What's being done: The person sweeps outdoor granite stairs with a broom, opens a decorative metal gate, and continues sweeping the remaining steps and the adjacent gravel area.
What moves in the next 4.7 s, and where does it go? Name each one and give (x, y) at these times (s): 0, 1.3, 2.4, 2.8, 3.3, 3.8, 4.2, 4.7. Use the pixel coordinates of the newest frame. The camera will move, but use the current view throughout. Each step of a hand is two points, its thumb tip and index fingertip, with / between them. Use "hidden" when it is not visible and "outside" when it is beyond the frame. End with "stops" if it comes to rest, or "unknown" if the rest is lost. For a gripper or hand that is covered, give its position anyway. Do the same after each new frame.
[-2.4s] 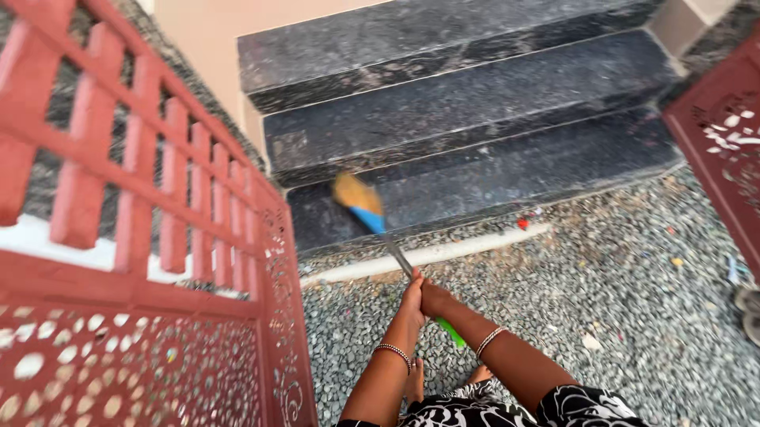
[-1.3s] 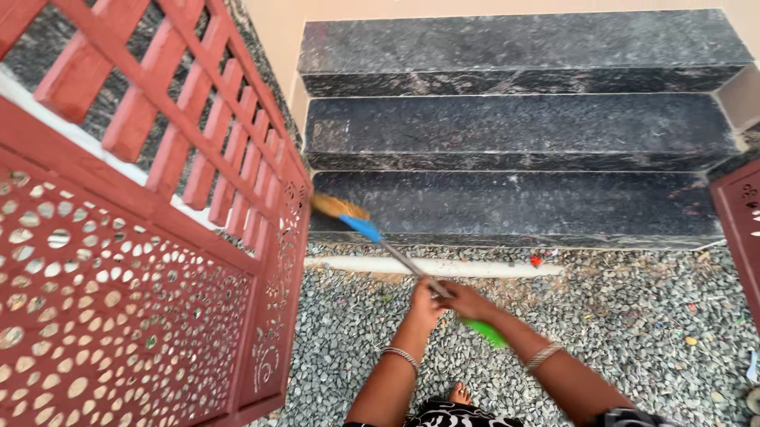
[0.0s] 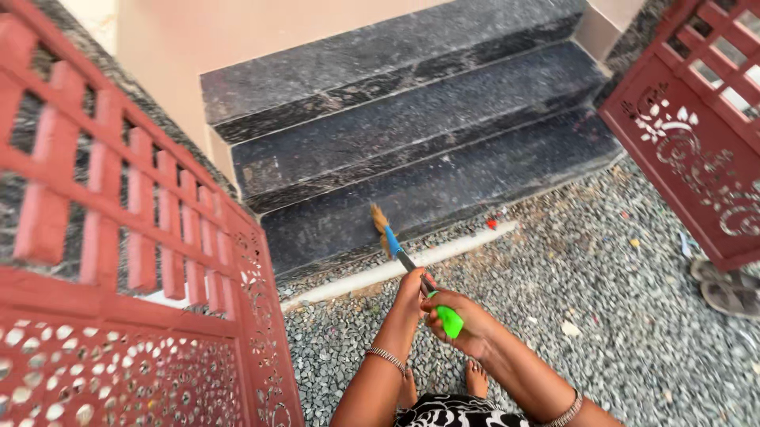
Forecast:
grass broom with blue collar and green grip: (401, 256) (484, 218) (500, 218) (464, 222) (579, 177) (544, 171) (602, 107) (578, 81)
left hand: (422, 264)/(426, 271) (436, 280)/(440, 275) (492, 258)/(499, 263) (489, 242)/(497, 249) (541, 230)/(541, 230) (572, 196)/(575, 200) (583, 153)/(589, 165) (555, 119)/(563, 129)
right hand: (426, 298)/(424, 300) (464, 266)/(466, 268) (490, 286)/(500, 286) (504, 262)/(504, 264) (569, 235)/(571, 236) (609, 209)/(598, 215) (588, 154)/(593, 155) (566, 121)/(565, 121)

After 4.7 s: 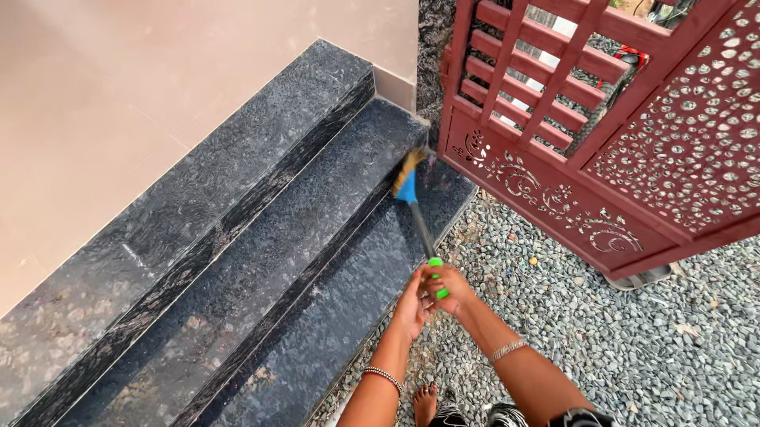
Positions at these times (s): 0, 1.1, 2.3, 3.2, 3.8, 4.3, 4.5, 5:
grass broom with blue collar and green grip: (418, 217) (451, 199) (448, 203) (464, 212) (484, 249) (456, 272) (478, 266) (396, 378)
left hand: (417, 273)/(431, 274) (476, 238)/(468, 235) (445, 258)/(453, 268) (459, 257)/(459, 257) (450, 282)/(461, 277) (468, 314)/(475, 322) (457, 319)/(469, 320) (408, 383)/(412, 379)
right hand: (429, 268)/(428, 270) (451, 224)/(453, 233) (447, 253)/(448, 258) (469, 242)/(471, 250) (457, 256)/(457, 263) (459, 304)/(459, 313) (456, 311)/(472, 302) outside/(434, 401)

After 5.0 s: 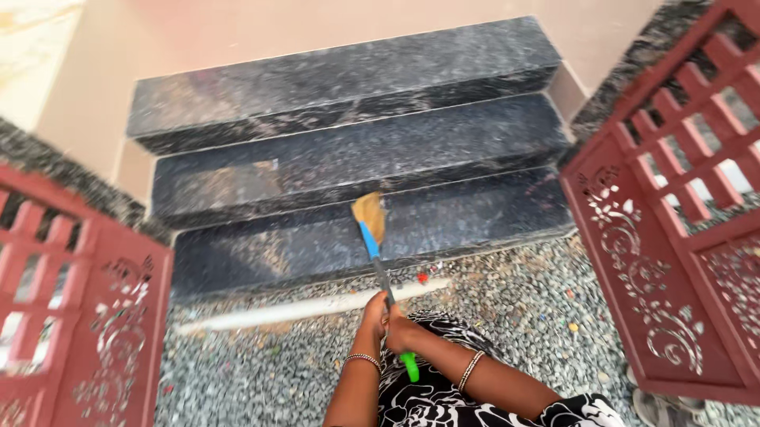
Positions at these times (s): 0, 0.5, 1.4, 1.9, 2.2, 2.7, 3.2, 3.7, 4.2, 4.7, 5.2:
grass broom with blue collar and green grip: (381, 274) (427, 276) (379, 358) (258, 404) (307, 349) (376, 277) (258, 287) (226, 286) (263, 274) (244, 345) (257, 335)
left hand: (387, 285)/(392, 288) (460, 315)/(463, 315) (400, 387)/(409, 395) (304, 403)/(316, 405) (341, 389)/(356, 391) (367, 329)/(369, 323) (303, 310)/(297, 303) (275, 313)/(275, 311) (307, 284)/(317, 279) (292, 344)/(301, 343) (303, 349)/(310, 344)
right hand: (388, 332)/(395, 312) (457, 321)/(458, 317) (384, 426)/(391, 403) outside (349, 414)/(354, 408) (360, 335)/(363, 333) (306, 312)/(310, 311) (285, 313)/(278, 298) (320, 284)/(322, 286) (309, 365)/(313, 372) (306, 343)/(302, 350)

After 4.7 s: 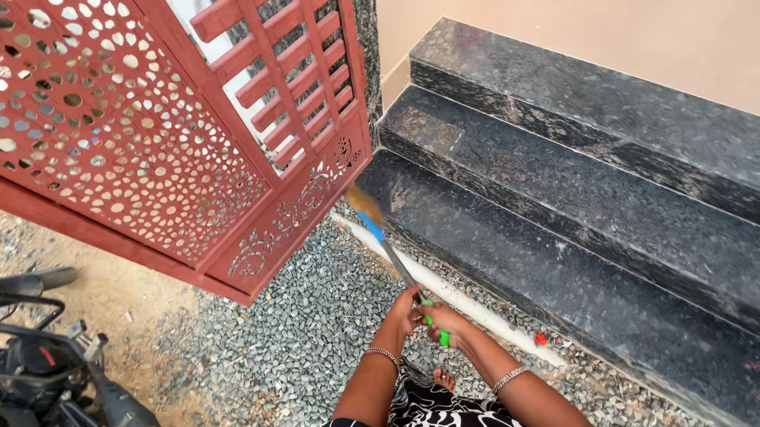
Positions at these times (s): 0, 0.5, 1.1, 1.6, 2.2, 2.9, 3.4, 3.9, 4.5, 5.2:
grass broom with blue collar and green grip: (392, 254) (406, 255) (506, 374) (416, 286) outside (644, 381) (676, 397) outside (754, 380) (723, 380)
left hand: (419, 284)/(423, 290) (426, 295)/(431, 297) (456, 370)/(447, 380) (429, 331)/(430, 334) outside outside outside outside (681, 359)/(676, 362) (656, 322)/(654, 342)
right hand: (420, 310)/(418, 317) (432, 294)/(425, 295) (449, 372)/(447, 378) (430, 337)/(429, 340) outside outside outside outside (691, 387)/(689, 388) (675, 362)/(671, 363)

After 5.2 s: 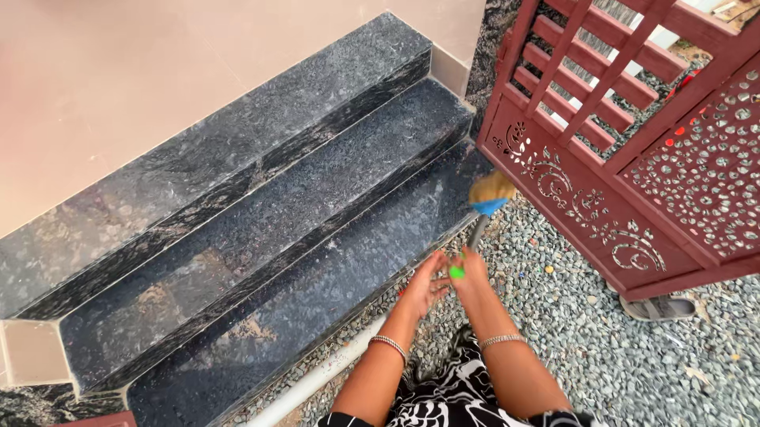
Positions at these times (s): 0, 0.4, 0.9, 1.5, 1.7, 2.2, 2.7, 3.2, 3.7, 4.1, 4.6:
grass broom with blue collar and green grip: (480, 227) (421, 197) (302, 265) (345, 252) (416, 224) (305, 290) (315, 249) (412, 174) (431, 128) (428, 117) (421, 114)
left hand: (437, 254)/(448, 256) (423, 242)/(436, 245) (326, 286)/(339, 286) (390, 278)/(387, 276) (437, 264)/(436, 260) (349, 302)/(348, 300) (368, 255)/(372, 256) (444, 206)/(453, 212) (432, 184)/(433, 184) (442, 173)/(435, 171) (408, 175)/(415, 172)
right hand: (462, 246)/(463, 249) (416, 285)/(419, 262) (343, 331)/(338, 300) (402, 320)/(399, 298) (432, 305)/(438, 275) (375, 347)/(363, 325) (395, 260)/(383, 261) (449, 212)/(445, 214) (443, 162)/(438, 165) (431, 133)/(429, 140) (416, 139)/(418, 145)

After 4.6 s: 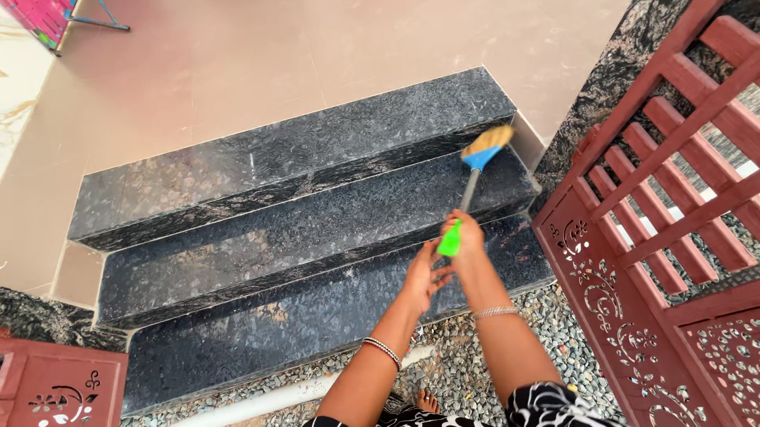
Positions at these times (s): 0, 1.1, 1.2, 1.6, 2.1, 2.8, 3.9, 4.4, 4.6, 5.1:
grass broom with blue collar and green grip: (470, 186) (404, 237) (364, 256) (277, 302) (400, 304) (245, 327) (239, 270) (195, 265) (186, 252) (154, 244)
left hand: (429, 245)/(441, 243) (374, 298)/(378, 289) (349, 305)/(352, 296) (316, 327)/(310, 319) (409, 336)/(403, 326) (289, 335)/(275, 331) (282, 292)/(289, 291) (248, 288)/(250, 283) (223, 283)/(231, 277) (185, 276)/(206, 267)
right hand: (457, 209)/(456, 216) (392, 292)/(410, 276) (357, 320)/(370, 299) (320, 352)/(317, 340) (384, 359)/(390, 354) (295, 366)/(291, 352) (291, 300)/(287, 281) (256, 287)/(249, 269) (230, 281)/(227, 261) (198, 270)/(190, 251)

